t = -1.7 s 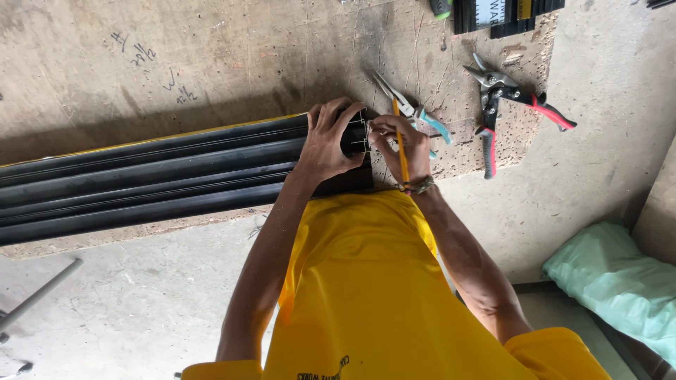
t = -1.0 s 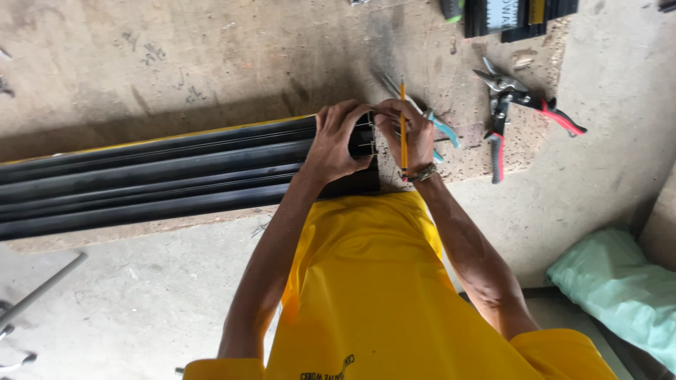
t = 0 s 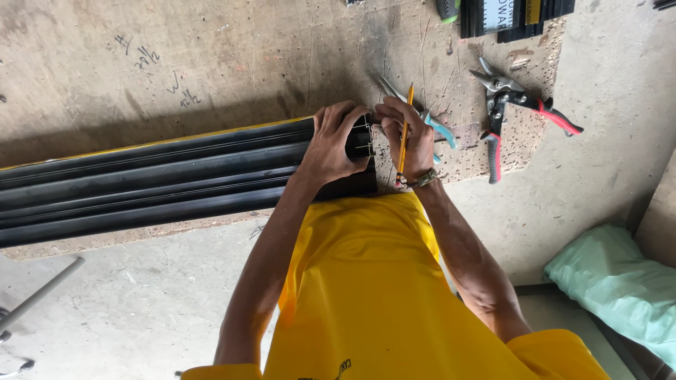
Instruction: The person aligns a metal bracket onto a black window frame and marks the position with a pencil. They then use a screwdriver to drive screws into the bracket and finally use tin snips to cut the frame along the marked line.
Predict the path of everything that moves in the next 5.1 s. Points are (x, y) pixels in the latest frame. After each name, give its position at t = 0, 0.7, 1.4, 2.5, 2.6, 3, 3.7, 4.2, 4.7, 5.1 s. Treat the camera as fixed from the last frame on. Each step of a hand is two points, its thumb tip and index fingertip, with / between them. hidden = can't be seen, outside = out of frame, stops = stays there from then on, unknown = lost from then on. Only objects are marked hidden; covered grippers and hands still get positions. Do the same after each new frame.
yellow pencil: (405, 136) (410, 145) (408, 186) (362, 182) stops
right hand: (383, 118)/(385, 97) (393, 130)/(391, 103) (395, 166)/(392, 146) (356, 165)/(357, 150) stops

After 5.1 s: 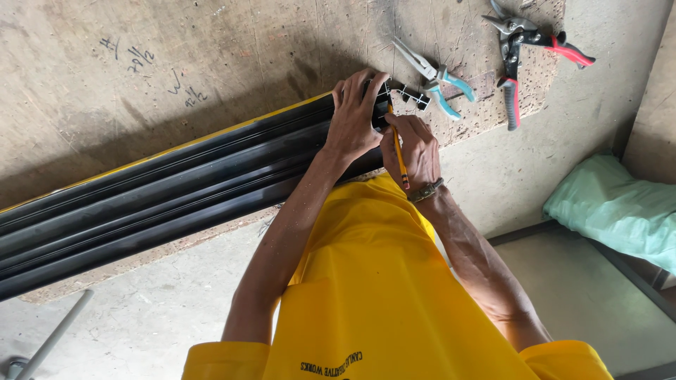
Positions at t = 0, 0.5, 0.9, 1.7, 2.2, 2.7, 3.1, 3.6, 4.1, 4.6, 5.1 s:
yellow pencil: (398, 147) (398, 146) (399, 144) (399, 145) (400, 145) (399, 145) (428, 159) (448, 166) (408, 152) (395, 146) (395, 144)
right hand: (392, 130)/(386, 116) (393, 128)/(388, 115) (395, 131)/(386, 116) (395, 130)/(387, 115) (395, 130)/(387, 115) (396, 129)/(387, 115) (419, 133)/(414, 123) (427, 134)/(426, 129) (396, 130)/(394, 115) (387, 124)/(385, 106) (388, 126)/(386, 107)

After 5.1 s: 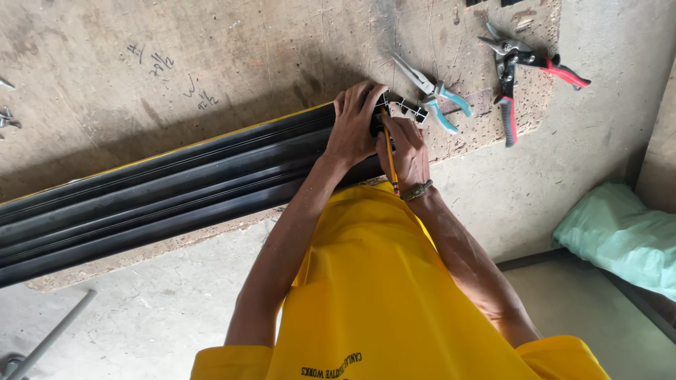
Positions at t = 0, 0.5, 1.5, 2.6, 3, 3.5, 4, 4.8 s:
yellow pencil: (390, 151) (389, 151) (391, 149) (437, 122) (439, 115) stops
black metal profile bracket: (379, 115) (379, 113) (380, 114) (307, 122) (312, 123) stops
left hand: (378, 129)/(386, 84) (377, 129)/(386, 84) (379, 132)/(385, 83) (327, 133)/(290, 95) (331, 135)/(295, 97) stops
right hand: (383, 133)/(383, 115) (382, 133)/(381, 115) (383, 129)/(382, 114) (401, 106)/(396, 99) (402, 108)/(397, 102) stops

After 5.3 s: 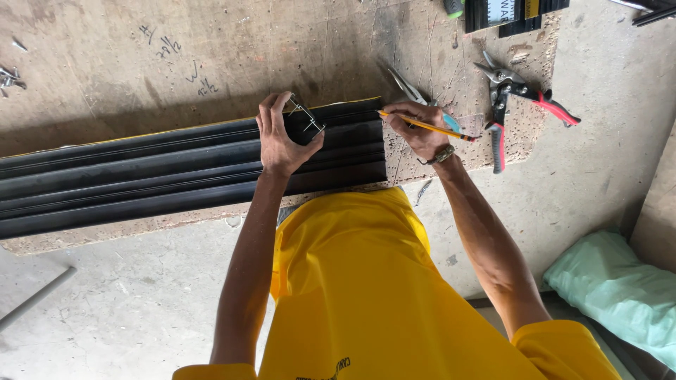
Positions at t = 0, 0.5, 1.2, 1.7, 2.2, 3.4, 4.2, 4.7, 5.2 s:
yellow pencil: (427, 126) (456, 140) (432, 143) (434, 139) (433, 193) (417, 149) (411, 160) (412, 169) (406, 183)
black metal profile bracket: (303, 120) (303, 122) (316, 133) (316, 132) (377, 177) (380, 169) (374, 164) stops
left hand: (321, 133)/(290, 93) (319, 134)/(290, 94) (329, 144)/(309, 105) (331, 141)/(309, 106) (382, 197)/(385, 156) (395, 191)/(384, 146) (384, 184)/(379, 141) (385, 185)/(381, 142) (395, 184)/(384, 141)
right hand: (390, 116)/(385, 110) (417, 125)/(414, 119) (391, 131)/(388, 126) (393, 132)/(389, 130) (413, 179)/(399, 174) (401, 167)/(399, 155) (392, 173)/(391, 160) (393, 183)/(392, 171) (393, 187)/(391, 176)

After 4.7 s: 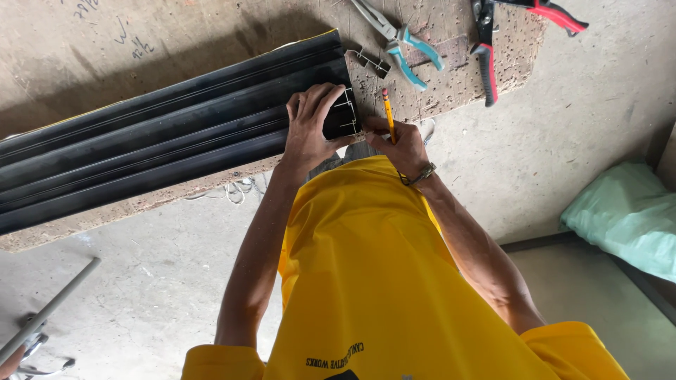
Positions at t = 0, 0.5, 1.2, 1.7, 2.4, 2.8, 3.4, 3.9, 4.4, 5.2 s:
yellow pencil: (390, 116) (383, 133) (383, 90) (370, 89) (387, 98) (374, 83) (374, 85) (410, 157) (351, 163) (346, 158)
left hand: (359, 138)/(344, 87) (368, 136)/(347, 85) (354, 131)/(345, 86) stops
right hand: (369, 136)/(368, 122) (368, 140)/(365, 127) (370, 104)/(364, 87) (364, 103)/(358, 86) (373, 118)/(363, 104) (365, 103)/(358, 88) (361, 101)/(356, 81) (369, 135)/(372, 139) (346, 140)/(345, 127) (343, 137)/(340, 127)

